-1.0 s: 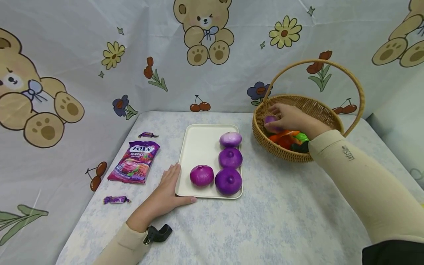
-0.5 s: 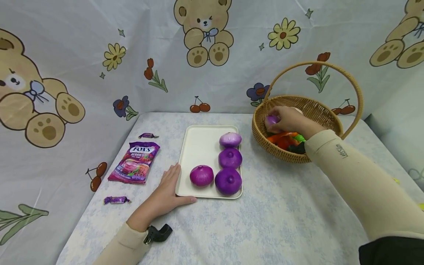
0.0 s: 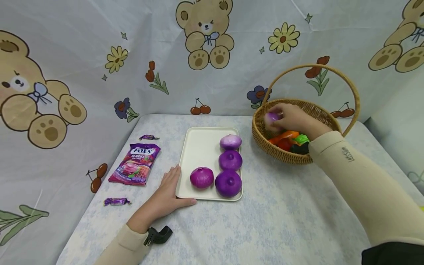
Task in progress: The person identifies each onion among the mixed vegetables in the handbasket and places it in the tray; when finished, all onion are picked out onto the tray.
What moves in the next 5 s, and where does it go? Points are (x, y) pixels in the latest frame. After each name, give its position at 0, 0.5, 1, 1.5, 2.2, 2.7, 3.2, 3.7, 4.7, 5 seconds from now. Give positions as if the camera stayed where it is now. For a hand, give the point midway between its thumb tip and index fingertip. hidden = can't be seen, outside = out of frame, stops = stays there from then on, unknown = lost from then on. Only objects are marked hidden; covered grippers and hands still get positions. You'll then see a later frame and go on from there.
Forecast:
light purple and white onion: (272, 120) (269, 107) (248, 111) (221, 125) (201, 156) (200, 158) stops
right hand: (273, 118) (271, 103) (251, 109) (222, 124) (200, 155) (203, 157) (209, 150) (217, 139) (283, 95) (289, 92)

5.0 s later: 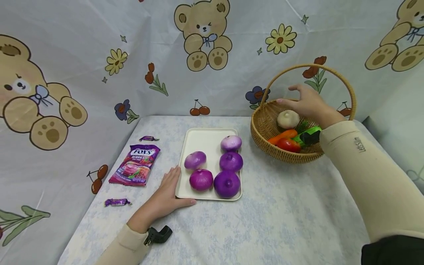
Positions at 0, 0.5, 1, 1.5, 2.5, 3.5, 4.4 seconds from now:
white onion: (288, 119) (288, 119) (288, 119) (288, 119) (287, 118) (281, 115) (228, 119)
right hand: (287, 92) (286, 96) (287, 105) (289, 112) (287, 114) (282, 111) (229, 115)

